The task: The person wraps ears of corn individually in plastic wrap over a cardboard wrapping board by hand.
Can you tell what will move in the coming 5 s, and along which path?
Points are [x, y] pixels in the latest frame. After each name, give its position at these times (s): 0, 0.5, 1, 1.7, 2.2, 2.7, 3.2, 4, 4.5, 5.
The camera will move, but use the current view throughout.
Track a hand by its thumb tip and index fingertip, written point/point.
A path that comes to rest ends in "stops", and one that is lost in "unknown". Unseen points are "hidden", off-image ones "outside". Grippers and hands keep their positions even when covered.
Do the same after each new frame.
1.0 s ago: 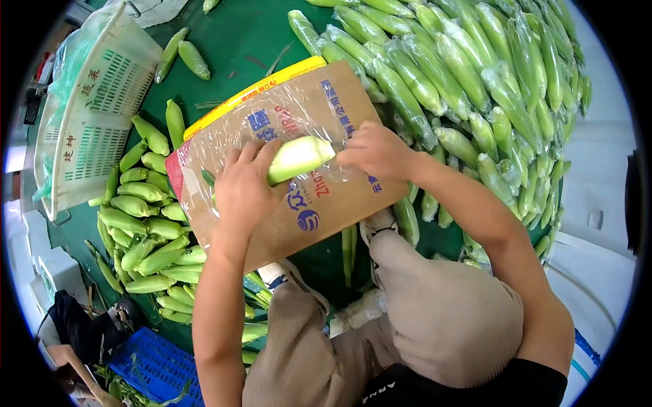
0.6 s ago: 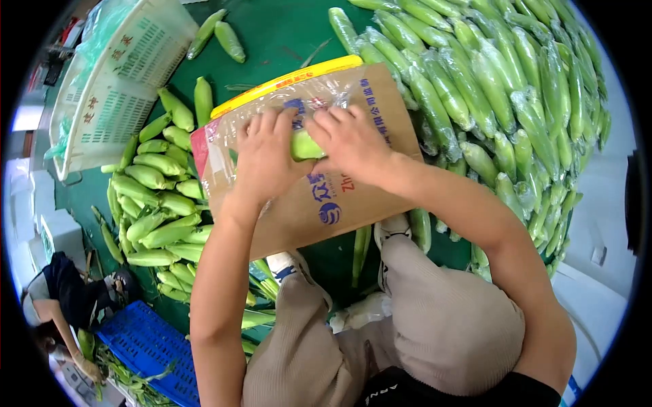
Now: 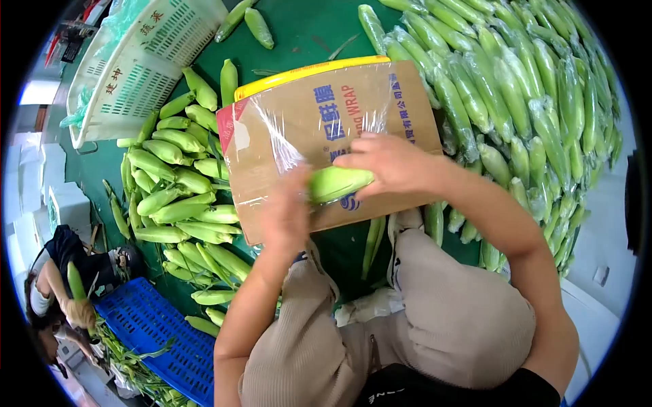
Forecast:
green ear of corn: [326, 185] [300, 102] [359, 180] [337, 237] [431, 140] hidden hidden hidden hidden hidden
green ear of corn: hidden hidden hidden hidden hidden hidden [194, 232] [337, 123] [321, 116] [321, 148]
clear plastic wrap film: [318, 127] [301, 92] [309, 125] [310, 132] [310, 132] [310, 132] [310, 132] [312, 104] [302, 109] [311, 108]
left hand: [297, 196]/[296, 173] [285, 86]/[272, 57] [349, 195]/[341, 172] [320, 257]/[316, 220] [418, 248]/[428, 228] [195, 225]/[181, 206] [200, 252]/[182, 240] [319, 134]/[326, 105] [249, 179]/[250, 169] [312, 123]/[293, 95]
right hand: [363, 193]/[342, 156] [328, 109]/[314, 75] [325, 145]/[308, 123] [361, 263]/[351, 219] [461, 159]/[434, 174] [568, 135]/[568, 148] [420, 172]/[409, 141] [357, 122]/[357, 99] [355, 144]/[353, 108] [332, 147]/[325, 98]

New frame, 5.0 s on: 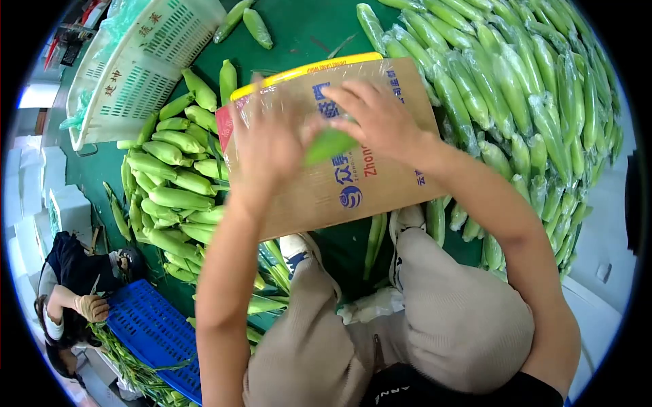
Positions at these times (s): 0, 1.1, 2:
green ear of corn: [321, 147] [370, 297] [555, 113]
clear plastic wrap film: [311, 107] [309, 125] [304, 130]
left hand: [311, 121]/[291, 93] [345, 317]/[353, 294] [185, 196]/[197, 190]
right hand: [331, 145]/[324, 96] [327, 178]/[302, 146] [544, 138]/[528, 116]

